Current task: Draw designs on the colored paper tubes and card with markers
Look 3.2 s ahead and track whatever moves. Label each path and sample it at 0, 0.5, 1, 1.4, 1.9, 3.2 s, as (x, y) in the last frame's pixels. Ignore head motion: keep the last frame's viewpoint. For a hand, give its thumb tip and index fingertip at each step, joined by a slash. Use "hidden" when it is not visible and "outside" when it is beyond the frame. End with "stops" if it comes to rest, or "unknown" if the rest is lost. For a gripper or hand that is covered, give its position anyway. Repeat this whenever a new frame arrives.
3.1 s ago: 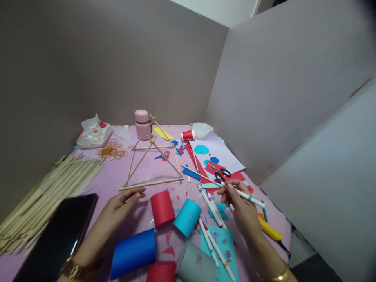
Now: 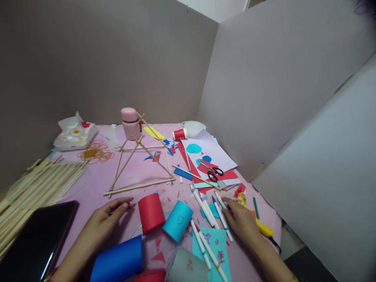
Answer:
right hand: (226, 208)/(221, 201) (224, 207)/(220, 201) (218, 202)/(214, 198) (210, 186)/(206, 184) (212, 190)/(208, 188) (204, 196)/(205, 188)

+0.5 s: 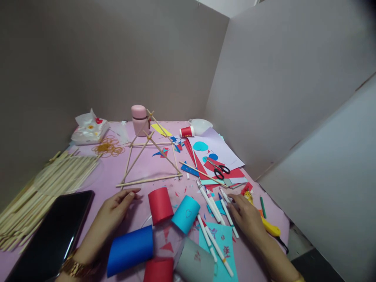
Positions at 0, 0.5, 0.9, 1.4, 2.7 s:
white marker with pale green band: (226, 197) (226, 197) hidden hidden (231, 191)
right hand: (230, 203)/(226, 198) (224, 198)/(220, 194) (217, 182)/(212, 180) (219, 187)/(215, 184) (212, 191)/(213, 183)

